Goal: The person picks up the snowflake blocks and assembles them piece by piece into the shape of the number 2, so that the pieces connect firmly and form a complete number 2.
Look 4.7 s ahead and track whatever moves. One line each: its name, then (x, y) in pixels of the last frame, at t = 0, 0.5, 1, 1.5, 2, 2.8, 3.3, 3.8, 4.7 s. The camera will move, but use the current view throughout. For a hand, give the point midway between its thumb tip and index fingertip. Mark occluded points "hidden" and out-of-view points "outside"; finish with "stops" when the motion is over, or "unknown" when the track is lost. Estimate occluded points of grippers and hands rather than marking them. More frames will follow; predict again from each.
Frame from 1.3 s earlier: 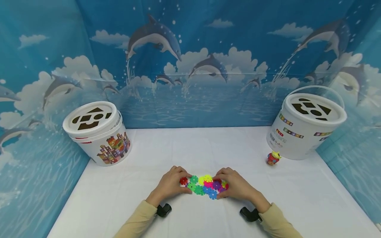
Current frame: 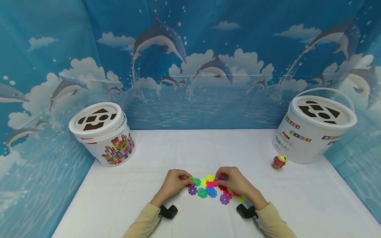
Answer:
light green snowflake block: (192, 180) (193, 171) (199, 167) (200, 166) (200, 168) (201, 169) (202, 168) (197, 163) (194, 161)
purple snowflake block: (221, 178) (218, 169) (213, 168) (211, 166) (208, 169) (208, 170) (208, 169) (204, 164) (201, 161)
left hand: (199, 180) (198, 169) (202, 167) (204, 168) (204, 171) (204, 171) (205, 171) (201, 166) (198, 163)
right hand: (221, 182) (223, 169) (221, 165) (217, 163) (215, 166) (214, 168) (214, 167) (229, 167) (240, 188)

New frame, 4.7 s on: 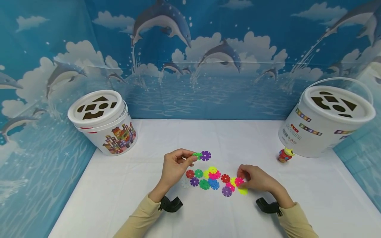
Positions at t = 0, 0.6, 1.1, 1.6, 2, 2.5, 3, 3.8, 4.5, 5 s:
light green snowflake block: (198, 155) (197, 155) (198, 157) (198, 158) (196, 159) (197, 156) (188, 151) stops
purple snowflake block: (205, 155) (205, 156) (207, 158) (207, 159) (204, 159) (204, 158) (197, 151) stops
pink snowflake block: (239, 181) (227, 161) (217, 158) (215, 159) (212, 159) (211, 157) (205, 150) stops
yellow snowflake block: (243, 190) (243, 190) (243, 190) (243, 190) (243, 190) (243, 190) (243, 190) (242, 188) (238, 175) (228, 156)
left hand: (202, 158) (202, 157) (203, 159) (203, 161) (201, 161) (202, 159) (196, 154) (196, 150) stops
right hand: (244, 182) (234, 161) (224, 158) (222, 161) (219, 163) (219, 160) (234, 156) (248, 189) (244, 175) (234, 156)

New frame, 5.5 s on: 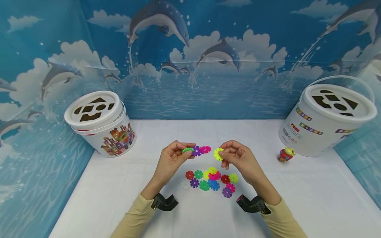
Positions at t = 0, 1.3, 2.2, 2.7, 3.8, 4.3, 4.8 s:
light green snowflake block: (188, 151) (187, 150) (189, 155) (185, 162) (183, 164) (184, 165) (186, 170)
purple snowflake block: (197, 151) (196, 151) (198, 156) hidden hidden (196, 167) (192, 164)
pink snowflake block: (205, 149) (205, 150) (207, 152) (203, 158) (202, 162) (202, 161) (199, 157)
yellow snowflake block: (218, 154) (215, 155) (215, 157) (211, 161) (210, 164) (210, 164) (208, 159)
left hand: (195, 153) (199, 149) (203, 156) (204, 160) (204, 164) (205, 163) (202, 159)
right hand: (226, 152) (222, 153) (221, 153) (217, 158) (216, 163) (217, 161) (214, 158)

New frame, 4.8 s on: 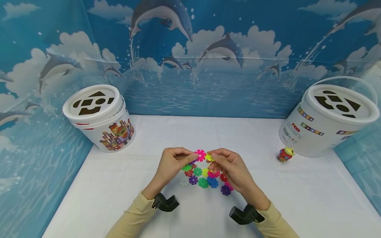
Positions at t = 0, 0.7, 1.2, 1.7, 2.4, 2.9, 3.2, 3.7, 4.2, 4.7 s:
light green snowflake block: (187, 167) (183, 166) (183, 167) (183, 167) (184, 169) (185, 168) (186, 162) (182, 156) (177, 152) (175, 152)
purple snowflake block: (193, 162) (190, 159) (190, 159) (190, 160) (192, 161) (192, 160) (193, 156) (191, 153) (188, 150) (188, 150)
pink snowflake block: (200, 155) (197, 153) (197, 155) (197, 155) (199, 158) (199, 157) (201, 153) (200, 153) (195, 149) (193, 149)
yellow snowflake block: (210, 157) (212, 153) (211, 155) (211, 156) (208, 159) (207, 157) (209, 155) (206, 156) (203, 154) (201, 152)
left hand: (203, 157) (198, 154) (198, 155) (199, 156) (200, 157) (200, 156) (198, 150) (200, 156) (195, 152) (193, 150)
right hand: (215, 156) (218, 156) (220, 157) (220, 159) (216, 163) (214, 161) (217, 159) (216, 161) (225, 173) (234, 190)

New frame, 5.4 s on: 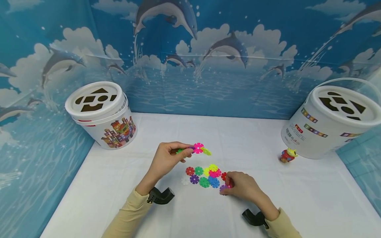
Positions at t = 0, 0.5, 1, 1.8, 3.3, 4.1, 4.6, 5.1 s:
light green snowflake block: (180, 151) hidden hidden hidden (181, 157) (179, 158) (190, 145) (194, 142)
purple snowflake block: (190, 149) (189, 152) (188, 152) (191, 153) hidden (184, 158) (198, 144) (203, 141)
pink snowflake block: (198, 148) (195, 147) (194, 147) (196, 149) (193, 153) (191, 155) (206, 144) (212, 142)
yellow snowflake block: (206, 151) (203, 148) (202, 146) (204, 149) (198, 157) (201, 159) (213, 149) (219, 146)
purple snowflake block: (224, 188) (222, 189) (221, 167) (215, 155) (209, 159) (207, 164) (222, 154) (230, 153)
left hand: (197, 150) (196, 149) (195, 148) (197, 150) (204, 158) (204, 157) (195, 140) (205, 161)
right hand: (230, 190) (229, 189) (226, 167) (224, 152) (217, 157) (214, 161) (230, 151) (235, 149)

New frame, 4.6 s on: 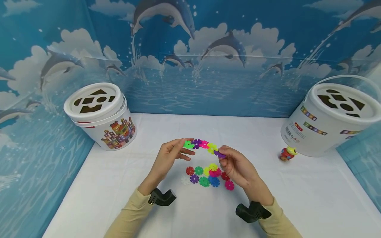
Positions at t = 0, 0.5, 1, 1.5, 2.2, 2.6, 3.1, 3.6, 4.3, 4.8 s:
light green snowflake block: (189, 145) (193, 142) (200, 132) (200, 129) (200, 127) (201, 123) (200, 123) (194, 123) (197, 126) (199, 126)
purple snowflake block: (196, 143) (202, 141) (209, 133) (209, 131) (208, 130) (208, 127) (207, 126) (201, 126) (205, 127) (207, 127)
pink snowflake block: (205, 144) (210, 141) (217, 136) (217, 133) (216, 134) (216, 132) (214, 131) (210, 129) (215, 129) (217, 128)
yellow snowflake block: (212, 148) (218, 145) (224, 141) (223, 139) (220, 140) (218, 141) (216, 141) (213, 138) (220, 136) (222, 136)
purple snowflake block: (220, 154) (225, 152) (231, 148) (229, 147) (222, 150) (219, 150) (216, 149) (215, 146) (224, 143) (226, 142)
red snowflake block: (190, 171) (190, 171) (190, 170) (199, 159) (215, 157) (213, 159) (213, 157) (212, 155) (225, 153) (227, 152)
left hand: (194, 140) (205, 161) (199, 172) (206, 162) (219, 162) (220, 162) (220, 161) (218, 158) (206, 168) (203, 172)
right hand: (229, 150) (234, 148) (241, 145) (238, 143) (232, 148) (228, 149) (226, 150) (223, 150) (233, 145) (234, 145)

